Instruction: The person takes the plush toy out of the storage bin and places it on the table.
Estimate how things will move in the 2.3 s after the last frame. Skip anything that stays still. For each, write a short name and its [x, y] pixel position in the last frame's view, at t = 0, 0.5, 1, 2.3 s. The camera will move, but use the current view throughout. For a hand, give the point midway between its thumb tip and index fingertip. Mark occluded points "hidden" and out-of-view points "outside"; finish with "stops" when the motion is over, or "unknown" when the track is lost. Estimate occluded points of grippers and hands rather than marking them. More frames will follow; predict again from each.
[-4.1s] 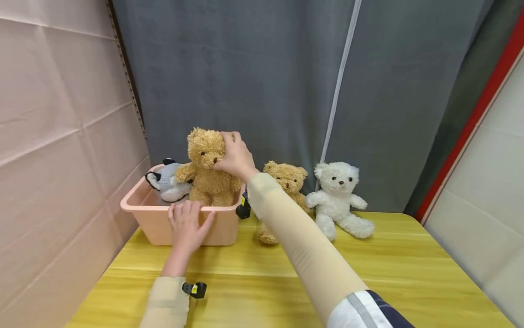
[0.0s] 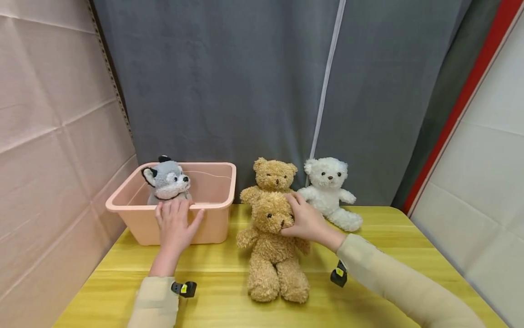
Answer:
right hand: [281, 213] [281, 210] [287, 207] [216, 160]

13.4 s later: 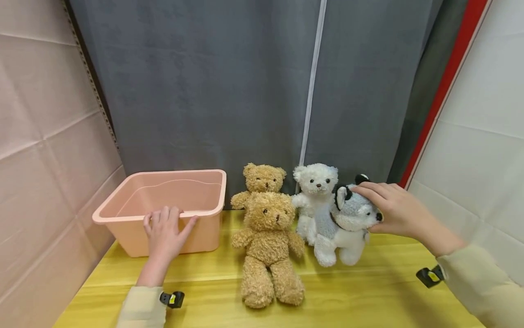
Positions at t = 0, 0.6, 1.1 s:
gray and white husky plush: [344, 226] [341, 244] [342, 244]
right hand: [363, 211] [356, 231] [351, 230]

